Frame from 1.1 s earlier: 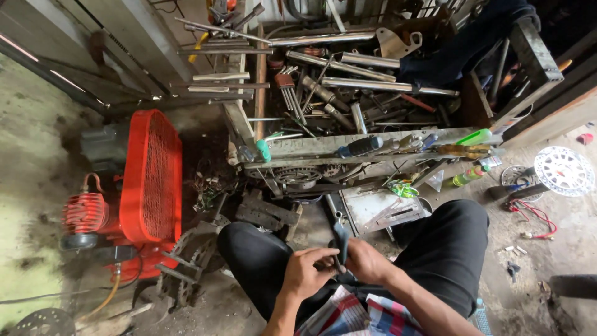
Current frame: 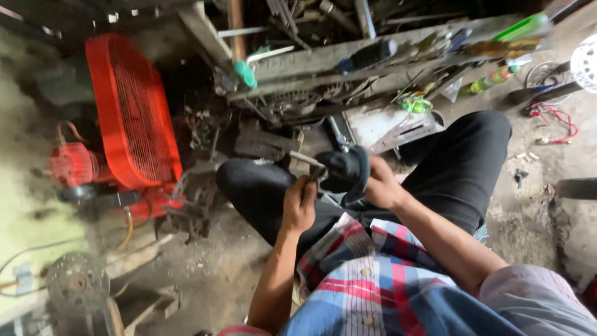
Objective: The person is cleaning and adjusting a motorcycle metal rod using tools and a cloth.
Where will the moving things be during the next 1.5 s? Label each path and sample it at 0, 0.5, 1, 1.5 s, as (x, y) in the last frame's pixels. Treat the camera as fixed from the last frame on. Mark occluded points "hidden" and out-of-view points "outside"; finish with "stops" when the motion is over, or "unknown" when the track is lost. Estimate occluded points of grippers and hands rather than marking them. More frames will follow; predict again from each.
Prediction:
dark grey cloth: (353, 175) (343, 169) (347, 188) (349, 179)
motorcycle metal rod part: (320, 168) (327, 174) (330, 175) (337, 170)

